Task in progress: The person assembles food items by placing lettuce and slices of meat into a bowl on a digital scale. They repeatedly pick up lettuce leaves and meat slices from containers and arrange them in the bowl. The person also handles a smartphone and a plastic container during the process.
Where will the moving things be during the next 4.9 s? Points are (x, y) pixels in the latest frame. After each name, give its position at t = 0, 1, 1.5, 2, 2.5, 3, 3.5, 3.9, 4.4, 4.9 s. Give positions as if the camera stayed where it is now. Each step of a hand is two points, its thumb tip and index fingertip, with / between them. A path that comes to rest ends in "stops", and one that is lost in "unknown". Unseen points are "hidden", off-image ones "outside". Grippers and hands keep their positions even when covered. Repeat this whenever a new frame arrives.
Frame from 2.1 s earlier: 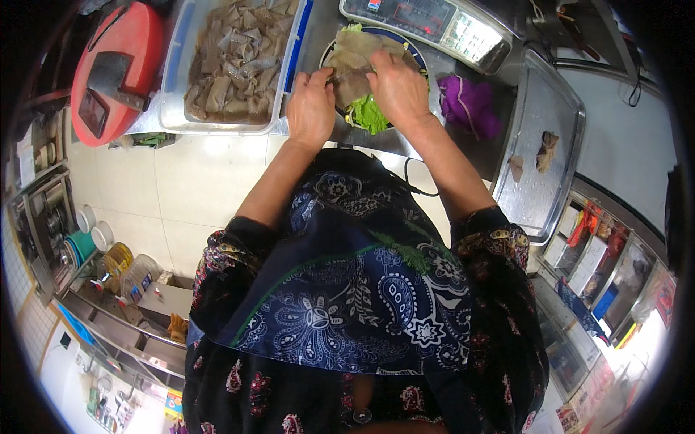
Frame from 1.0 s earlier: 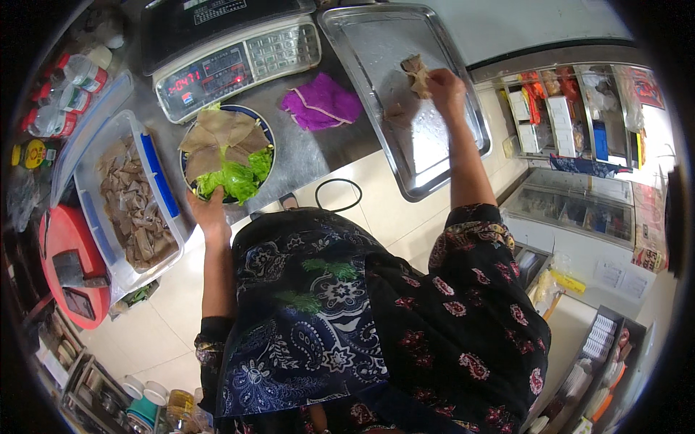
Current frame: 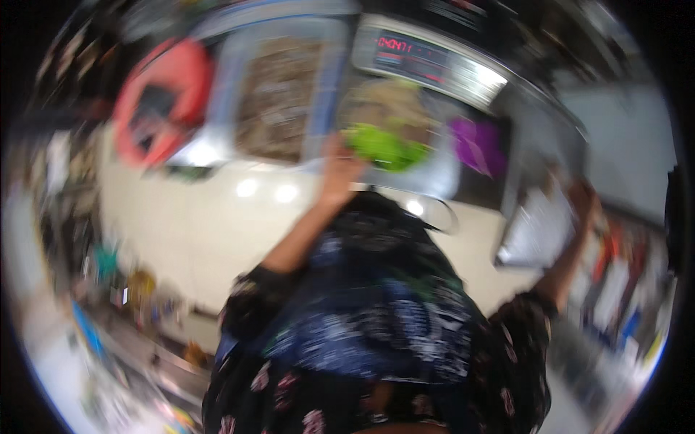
blue-rimmed bowl of lettuce and tripe: (388, 125) (377, 127) (377, 127) (377, 127) (371, 128) (356, 127) (379, 133) stops
tripe slice: (524, 182) (370, 174) (351, 138) (352, 128) (352, 142) stops
tripe slice: hidden (543, 176) (543, 176) (543, 176) (543, 176) (542, 167) (480, 168) (377, 176) (387, 176) (374, 160)
left hand: (367, 158)/(347, 131) (367, 167)/(378, 160) (340, 133)/(335, 125) (337, 133)/(334, 121) (324, 135)/(314, 121) (327, 161)/(322, 138) (421, 188)/(415, 150) (368, 170)/(376, 155) (376, 192)/(387, 181) (344, 186)/(351, 173)
right hand: (580, 199)/(582, 194) (384, 166)/(385, 162) (368, 132)/(373, 123) (366, 135)/(369, 128) (502, 147)/(504, 142) (545, 170)/(544, 174) (421, 155)/(416, 149) (402, 152)/(399, 154) (390, 172)/(385, 164) (380, 155)/(375, 147)

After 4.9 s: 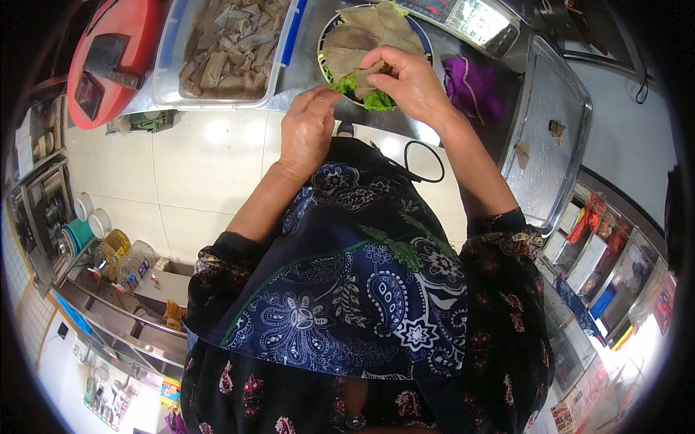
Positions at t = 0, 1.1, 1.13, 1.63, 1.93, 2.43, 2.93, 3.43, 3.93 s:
tripe slice: (557, 130) (557, 130) (557, 130) (557, 130) (551, 130) (558, 137) (575, 149) (492, 118) (363, 107)
tripe slice: hidden hidden hidden hidden hidden hidden (561, 141) (561, 141) (558, 124)
left hand: (328, 110)/(338, 95) (356, 114)/(375, 94) (357, 115)/(377, 95) (354, 119)/(367, 97) (357, 117)/(366, 97) (354, 123)/(372, 94) (358, 127)/(377, 97) (387, 119)/(392, 115) (351, 93)/(359, 85)
right hand: (374, 77)/(369, 67) (386, 74)/(387, 61) (390, 79)/(391, 67) (490, 97)/(493, 91) (557, 135)/(558, 128) (567, 142)/(564, 137) (586, 157)/(586, 144) (499, 117)/(494, 101) (556, 120)/(559, 113)

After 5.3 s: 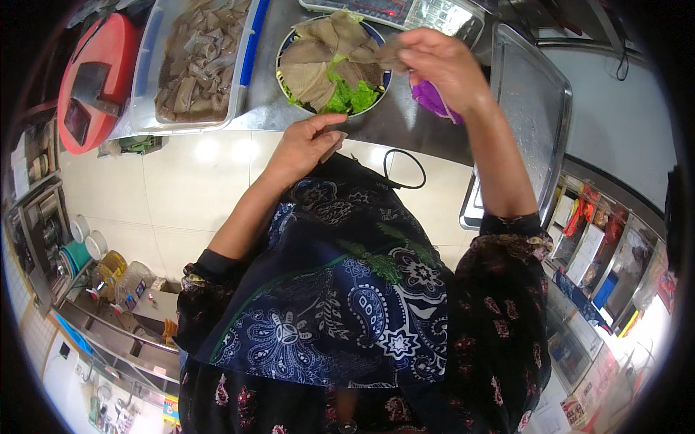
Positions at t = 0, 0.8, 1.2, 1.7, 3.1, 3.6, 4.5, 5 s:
tripe slice: (331, 146) (329, 144) hidden hidden (320, 132) (338, 145) (340, 118) (356, 111)
tripe slice: (391, 54) (342, 66) (343, 83) stops
tripe slice: (498, 147) (498, 147) (498, 147) (498, 147) (499, 153) (444, 101) (346, 67) (346, 67)
left hand: (338, 136)/(344, 122) (331, 139)/(332, 115) (334, 140)/(333, 113) (325, 135)/(326, 107) (316, 113)/(325, 108) (347, 128)/(360, 115) (330, 120)/(346, 101) (344, 116)/(349, 90)
right hand: (401, 55)/(394, 44) (348, 72)/(350, 58) (349, 96)/(355, 88) (338, 108)/(346, 97) (503, 153)/(503, 147) (459, 103)/(451, 99) (355, 99)/(349, 89) (373, 108)/(375, 104)

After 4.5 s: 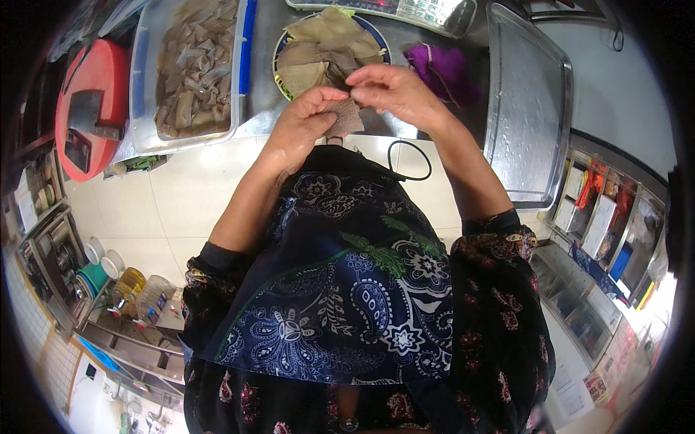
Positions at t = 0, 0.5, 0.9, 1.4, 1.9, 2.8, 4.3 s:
tripe slice: (344, 117) (358, 108) (363, 87) (353, 88) (351, 88) hidden (366, 91)
left hand: (334, 119)/(348, 99) (348, 114)/(349, 87) (352, 79)/(361, 58) (328, 106)/(336, 97) (340, 115)/(345, 101) (348, 111)/(325, 52) (297, 104)/(284, 84)
right hand: (356, 96)/(349, 86) (375, 102)/(377, 98) (373, 95)/(375, 85) (372, 101)/(371, 93) (367, 100)/(365, 92) (344, 63)/(337, 21) (396, 54)/(399, 40)

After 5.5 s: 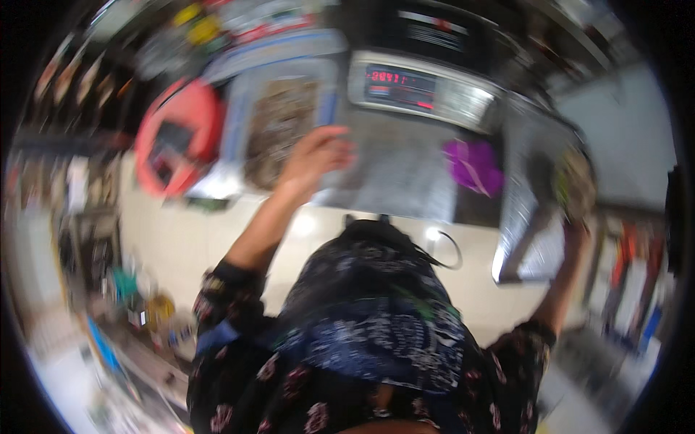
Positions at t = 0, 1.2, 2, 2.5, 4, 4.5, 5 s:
smartphone: (162, 168) (162, 168) (160, 163) (145, 165) (126, 183) (115, 195) (100, 229)
purple cloth: (472, 167) (472, 167) (472, 167) (472, 167) (401, 130) (399, 146) (399, 146)
clear plastic lid with blue seal: (274, 52) (274, 52) (274, 52) (274, 52) (274, 52) (274, 52) (223, 52)
left hand: (341, 146)/(345, 132) (188, 198)/(189, 190) (154, 177)/(165, 168) (134, 190)/(156, 168) (109, 215)/(141, 174) (106, 235)/(130, 191) (102, 265)/(114, 224)
right hand: (566, 219)/(571, 212) (450, 152)/(457, 140) (173, 166)/(170, 150) (170, 181)/(171, 170) (378, 140)/(394, 121) (362, 105)/(366, 82) (276, 55)/(271, 51)

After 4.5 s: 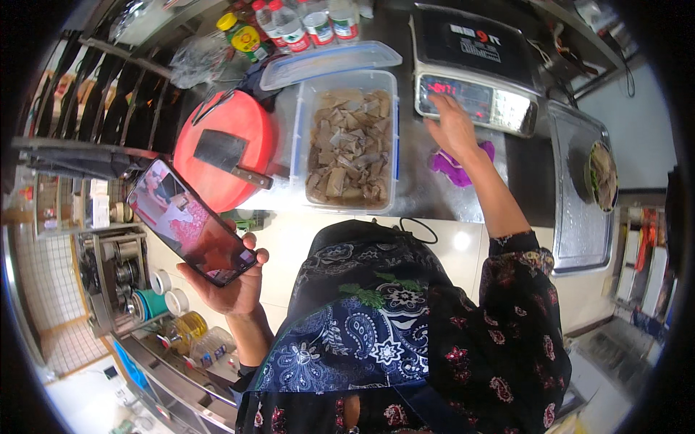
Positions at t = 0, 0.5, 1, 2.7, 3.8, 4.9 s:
smartphone: (191, 222) (160, 262) (153, 255) (159, 227) (155, 234) (153, 242)
clear plastic lid with blue seal: (329, 63) (324, 63) (224, 43) (353, 135) (378, 107) (348, 106)
clear plastic container of tripe: (347, 143) (347, 143) (347, 143) (347, 143) (360, 124) (330, 124)
left hand: (177, 269)/(207, 217) (166, 302)/(180, 255) (159, 288)/(170, 246) (160, 263)/(181, 220) (161, 261)/(177, 223) (159, 269)/(170, 235)
right hand: (430, 121)/(431, 99) (334, 70)/(328, 67) (293, 41)/(290, 23) (392, 123)/(407, 115) (408, 89)/(422, 83) (307, 135)/(301, 118)

